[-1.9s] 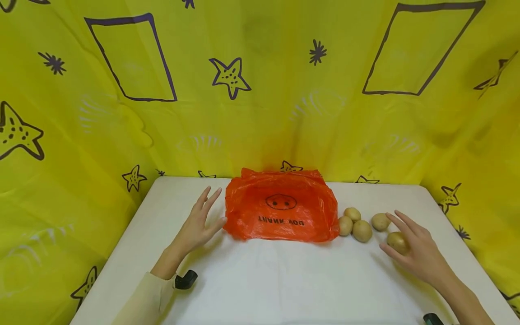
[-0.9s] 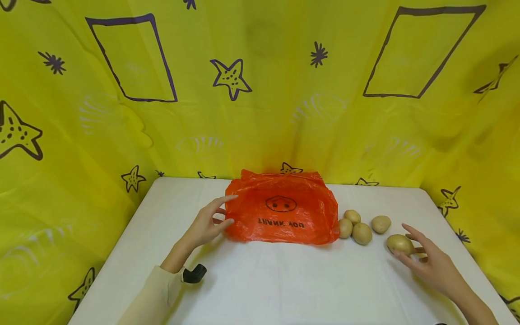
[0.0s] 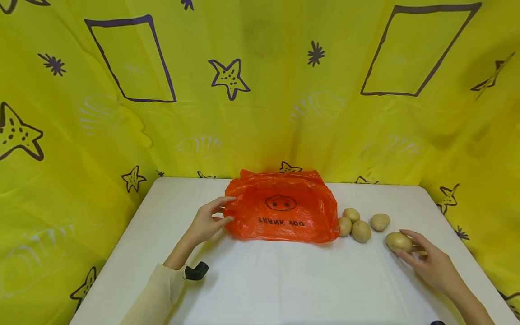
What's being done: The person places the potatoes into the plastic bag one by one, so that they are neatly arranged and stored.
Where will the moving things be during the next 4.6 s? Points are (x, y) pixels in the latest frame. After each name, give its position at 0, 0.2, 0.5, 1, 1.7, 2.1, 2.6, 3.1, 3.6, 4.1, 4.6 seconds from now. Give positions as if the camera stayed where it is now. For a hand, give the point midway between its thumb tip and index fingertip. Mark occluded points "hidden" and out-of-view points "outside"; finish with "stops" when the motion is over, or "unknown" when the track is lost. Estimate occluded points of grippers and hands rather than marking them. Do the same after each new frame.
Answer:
large oval potato: (399, 243) (399, 242) (399, 243) (399, 243) (399, 230) (395, 229) (388, 227) (372, 225) (357, 224) (341, 220) (325, 218)
right hand: (404, 244) (403, 244) (403, 243) (402, 245) (405, 230) (400, 230) (391, 228) (375, 226) (360, 224) (345, 222) (328, 219)

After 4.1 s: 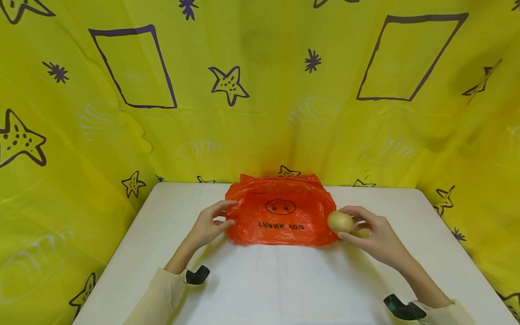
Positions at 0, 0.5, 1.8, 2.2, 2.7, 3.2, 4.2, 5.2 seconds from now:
large oval potato: (340, 222) (324, 220) (275, 216) (267, 213) (260, 213) (255, 214) stops
right hand: (344, 224) (328, 222) (276, 217) (268, 214) (260, 214) (256, 214) (255, 214) (260, 215)

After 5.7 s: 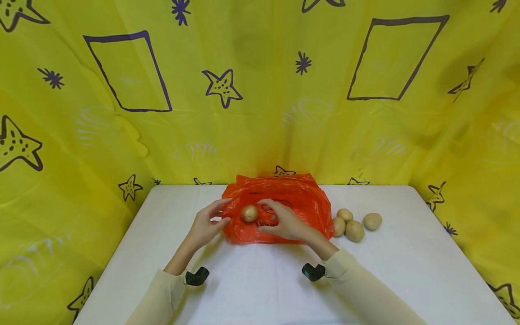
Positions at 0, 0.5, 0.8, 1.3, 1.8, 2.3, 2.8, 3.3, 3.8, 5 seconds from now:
right hand: (262, 217) (267, 219) (274, 215) (293, 206) (319, 201) (344, 200) (361, 202) (369, 210) (374, 214) (373, 222)

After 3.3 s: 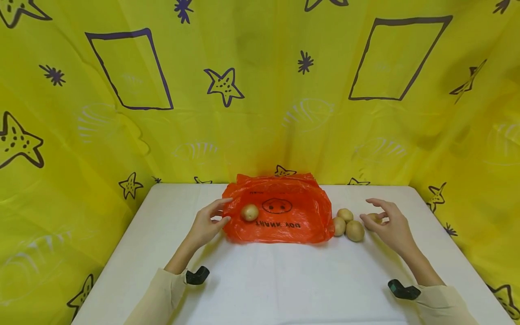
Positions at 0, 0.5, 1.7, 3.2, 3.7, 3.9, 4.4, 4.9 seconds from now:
right hand: (369, 210) (375, 214) (373, 222) (374, 222) (378, 220) (380, 219) (381, 217) (375, 217)

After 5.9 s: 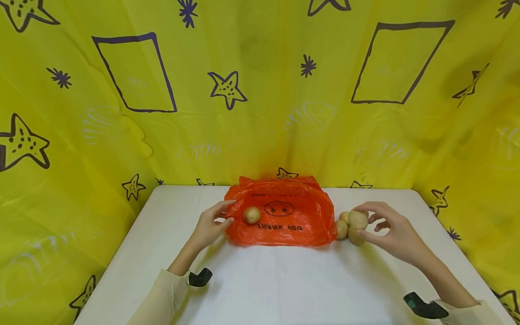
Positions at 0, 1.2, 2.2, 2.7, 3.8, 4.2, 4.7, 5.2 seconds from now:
small pale potato: (357, 219) (303, 217) (278, 215) (270, 215) stops
right hand: (360, 224) (305, 221) (279, 217) (271, 217) stops

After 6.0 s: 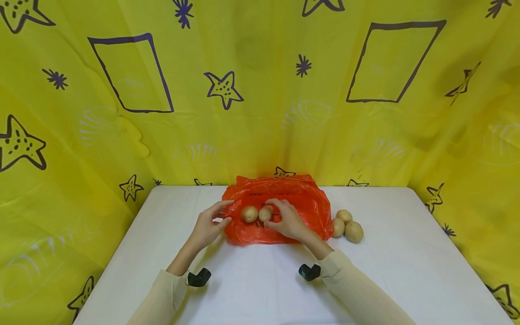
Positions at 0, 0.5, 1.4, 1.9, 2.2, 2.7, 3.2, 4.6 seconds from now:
right hand: (268, 215) (270, 216) (277, 218) (284, 217) (295, 214) (316, 210) (339, 214) (359, 228)

